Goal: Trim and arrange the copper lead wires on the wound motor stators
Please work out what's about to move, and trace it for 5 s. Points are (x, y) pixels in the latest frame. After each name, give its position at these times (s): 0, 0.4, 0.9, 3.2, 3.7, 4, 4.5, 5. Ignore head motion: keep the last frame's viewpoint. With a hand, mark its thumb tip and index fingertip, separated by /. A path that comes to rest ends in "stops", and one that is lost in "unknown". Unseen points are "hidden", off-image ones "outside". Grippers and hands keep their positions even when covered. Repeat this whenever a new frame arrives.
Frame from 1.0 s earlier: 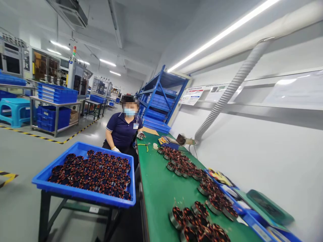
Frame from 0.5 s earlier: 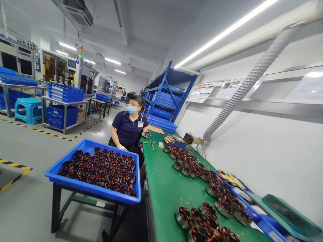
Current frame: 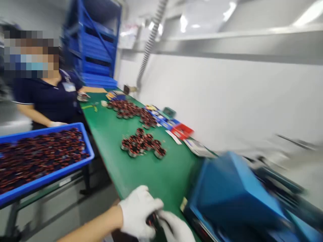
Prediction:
copper-wound motor stator: (152, 219) (148, 221) (148, 227) hidden hidden hidden (154, 221) (156, 215)
left hand: (154, 238)/(162, 212) (148, 236)/(162, 211) (158, 234)/(155, 233) unknown
right hand: (163, 222)/(157, 223) (157, 226)/(152, 221) outside/(174, 237) unknown

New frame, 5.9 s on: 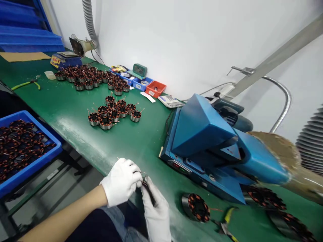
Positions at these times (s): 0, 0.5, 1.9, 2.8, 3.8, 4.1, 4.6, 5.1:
copper-wound motor stator: (132, 179) (132, 178) (133, 177) (137, 174) (137, 180) stops
left hand: (136, 182)/(138, 182) (136, 183)/(139, 184) (136, 182)/(139, 182) (142, 180)/(149, 172) (142, 185)/(143, 186) stops
right hand: (146, 190)/(145, 178) (145, 190)/(146, 194) (143, 183)/(142, 196) (164, 195)/(158, 204) (149, 192)/(147, 185) (149, 189)/(147, 202) (147, 191)/(147, 202) (147, 191)/(147, 203)

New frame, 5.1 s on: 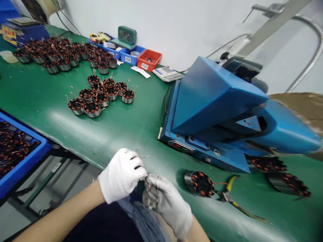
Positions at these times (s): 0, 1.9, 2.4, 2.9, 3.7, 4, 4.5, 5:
copper-wound motor stator: (134, 169) (143, 172) (144, 174) (142, 175) (143, 173) (142, 172) (143, 169) (140, 170)
yellow-handled cutting pliers: (229, 196) (254, 215) (215, 208) (172, 201) (170, 185) (165, 186) (172, 183) (173, 180)
left hand: (140, 175)/(142, 176) (150, 179)/(154, 181) (150, 181)/(153, 182) (149, 184)/(150, 185) (148, 173)/(152, 173) (149, 173)/(152, 173) (152, 177)/(155, 169) (146, 172)/(150, 172)
right hand: (147, 180)/(148, 191) (238, 207)/(248, 209) unknown

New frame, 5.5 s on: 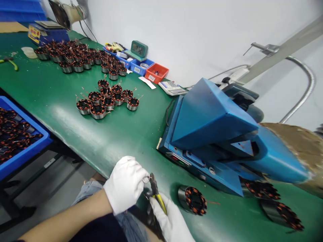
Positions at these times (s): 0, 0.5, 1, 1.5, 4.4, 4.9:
copper-wound motor stator: (135, 176) (136, 174) (128, 166) (129, 168) hidden hidden
yellow-handled cutting pliers: (156, 194) (177, 189) (155, 182) (149, 187) hidden hidden
copper-wound motor stator: (98, 111) (98, 111) (98, 111) (98, 111) (99, 109) (107, 143)
left hand: (142, 178)/(145, 179) (148, 199)/(143, 186) (137, 172)/(136, 171) (138, 172)/(137, 174) (107, 119)/(100, 113) (115, 164)/(109, 141)
right hand: (152, 199)/(154, 192) (165, 188)/(163, 185) (148, 184)/(147, 180) (143, 190)/(146, 184) unknown

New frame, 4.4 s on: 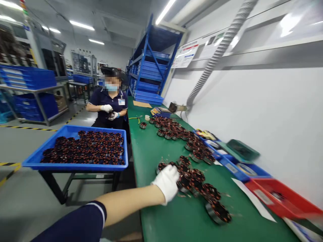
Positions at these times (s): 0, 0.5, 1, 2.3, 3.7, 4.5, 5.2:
copper-wound motor stator: (174, 182) (174, 234) outside outside outside outside outside
left hand: (177, 198)/(172, 185) outside/(174, 232) outside outside outside outside outside

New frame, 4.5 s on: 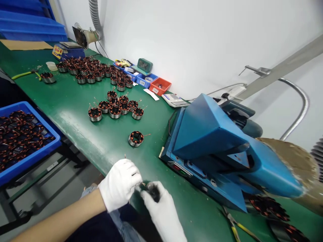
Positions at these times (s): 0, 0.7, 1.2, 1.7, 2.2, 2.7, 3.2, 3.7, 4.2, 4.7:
left hand: (136, 181)/(137, 183) (135, 182)/(137, 183) (137, 182)/(137, 183) (137, 182)/(138, 183) (138, 178)/(142, 175) (140, 181)/(142, 180) (139, 178)/(138, 179) stops
right hand: (144, 187)/(147, 190) (147, 187)/(143, 184) (143, 188)/(142, 189) (141, 189)/(141, 191) (171, 185)/(173, 186) (146, 179)/(146, 190) (136, 196)/(132, 193) (146, 186)/(145, 176) (143, 181)/(141, 178) (145, 182)/(145, 176)

